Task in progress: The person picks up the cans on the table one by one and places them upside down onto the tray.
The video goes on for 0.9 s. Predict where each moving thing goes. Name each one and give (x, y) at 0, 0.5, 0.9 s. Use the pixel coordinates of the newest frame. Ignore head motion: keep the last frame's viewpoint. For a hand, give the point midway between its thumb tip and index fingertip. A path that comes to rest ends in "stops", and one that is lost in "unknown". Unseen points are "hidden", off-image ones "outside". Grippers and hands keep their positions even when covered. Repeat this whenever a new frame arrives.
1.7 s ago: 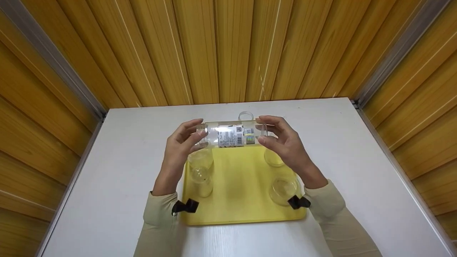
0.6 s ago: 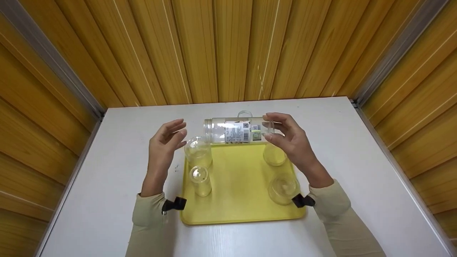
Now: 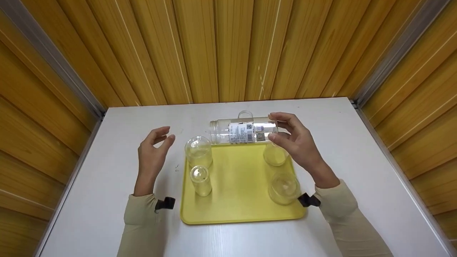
left hand: (174, 134) (176, 138) (179, 141)

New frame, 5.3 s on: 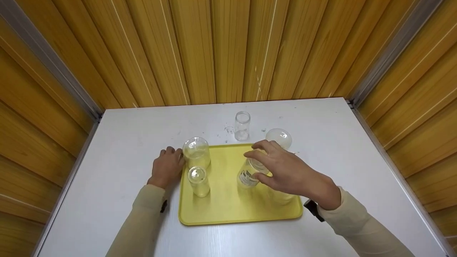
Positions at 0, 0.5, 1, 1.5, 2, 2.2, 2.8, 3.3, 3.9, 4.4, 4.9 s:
tall clear plastic can with label: (252, 173) (250, 179) stops
right hand: (253, 169) (250, 174) (246, 179) (246, 181) (245, 182) (245, 181) (245, 179) (243, 174) (244, 158) (246, 146) (247, 133)

